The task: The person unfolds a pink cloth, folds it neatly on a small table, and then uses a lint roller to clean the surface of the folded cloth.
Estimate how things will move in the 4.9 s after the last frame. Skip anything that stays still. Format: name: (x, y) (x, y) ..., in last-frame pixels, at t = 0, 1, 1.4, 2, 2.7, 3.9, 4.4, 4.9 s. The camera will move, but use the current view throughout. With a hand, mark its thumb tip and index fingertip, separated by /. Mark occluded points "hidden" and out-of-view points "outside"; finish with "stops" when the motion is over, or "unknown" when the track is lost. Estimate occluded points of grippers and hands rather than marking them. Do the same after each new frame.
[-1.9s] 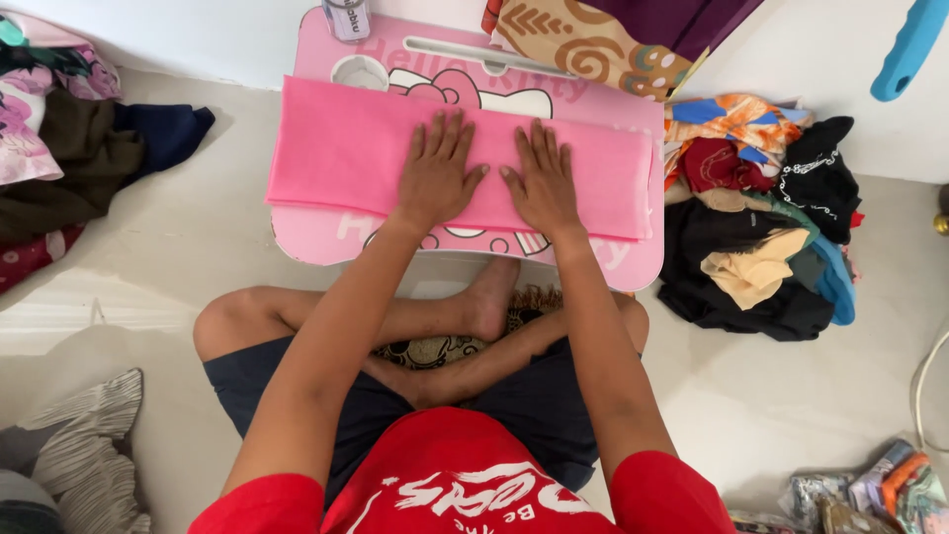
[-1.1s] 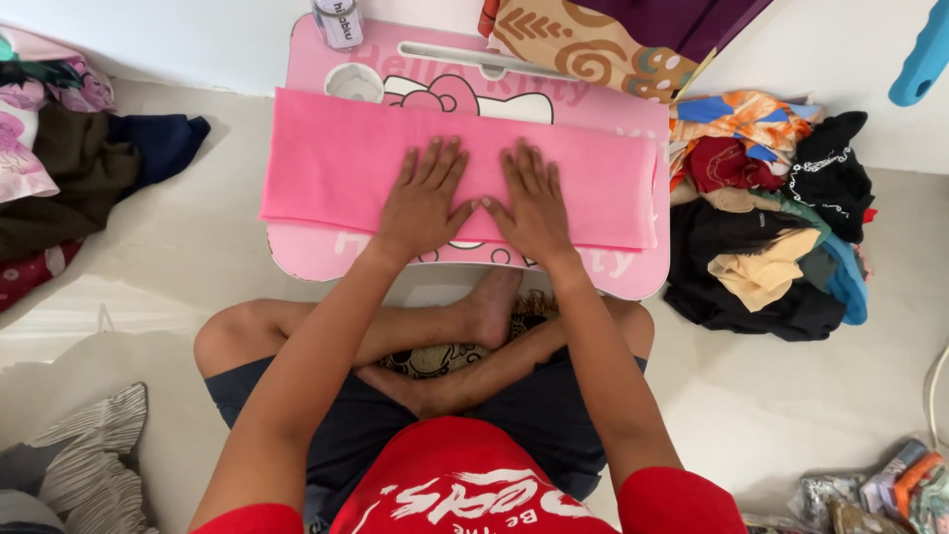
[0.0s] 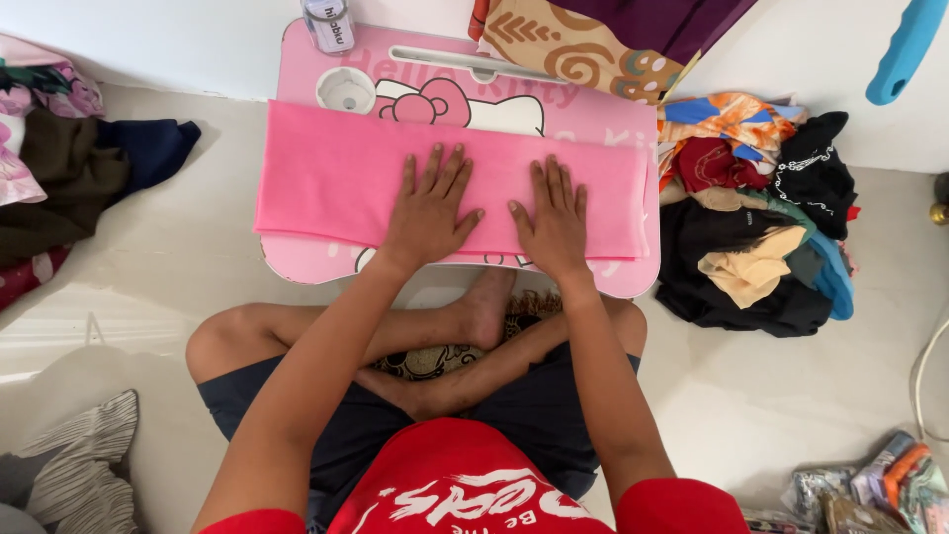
blue lint roller: (908, 47) (908, 47) (908, 47) (908, 47) outside (508, 207) (447, 192) (281, 149)
folded pink cloth: (454, 182) (458, 191) (466, 192) (459, 194) (434, 167) stops
left hand: (481, 213)/(468, 162) (402, 177)/(369, 133) (335, 161)/(290, 126) (301, 168)/(259, 150) (297, 166)/(276, 174) (247, 149)/(249, 157) (216, 150)/(235, 147) (219, 156)/(207, 125)
right hand: (512, 204)/(534, 165) (569, 192)/(617, 162) (597, 192)/(642, 165) (622, 192)/(659, 171) outside (548, 223)/(546, 198) (486, 207)/(482, 182) (325, 158)/(318, 139)

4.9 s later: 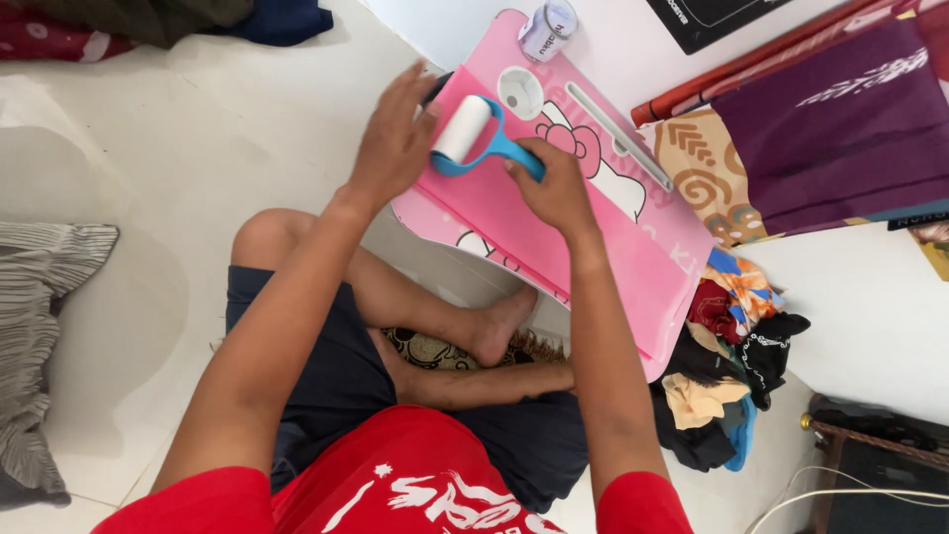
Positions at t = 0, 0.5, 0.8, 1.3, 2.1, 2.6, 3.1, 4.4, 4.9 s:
blue lint roller: (479, 138) (616, 228) (684, 297) (534, 187) (687, 334) (595, 212) (703, 308) (670, 297) (571, 228)
left hand: (436, 114)/(436, 81) (479, 143)/(470, 90) (474, 140)/(465, 88) (466, 127)/(465, 92) (468, 131)/(470, 94) (474, 148)/(468, 103) (475, 147)/(472, 101) (468, 113)/(461, 76) (416, 108)/(416, 99)
right hand: (509, 168)/(510, 149) (639, 257)/(645, 238) (698, 323)/(706, 307) (554, 219)/(557, 198) (700, 363)/(709, 343) (609, 240)/(614, 218) (706, 332)/(716, 315) (686, 324)/(694, 305) (591, 255)/(594, 232)

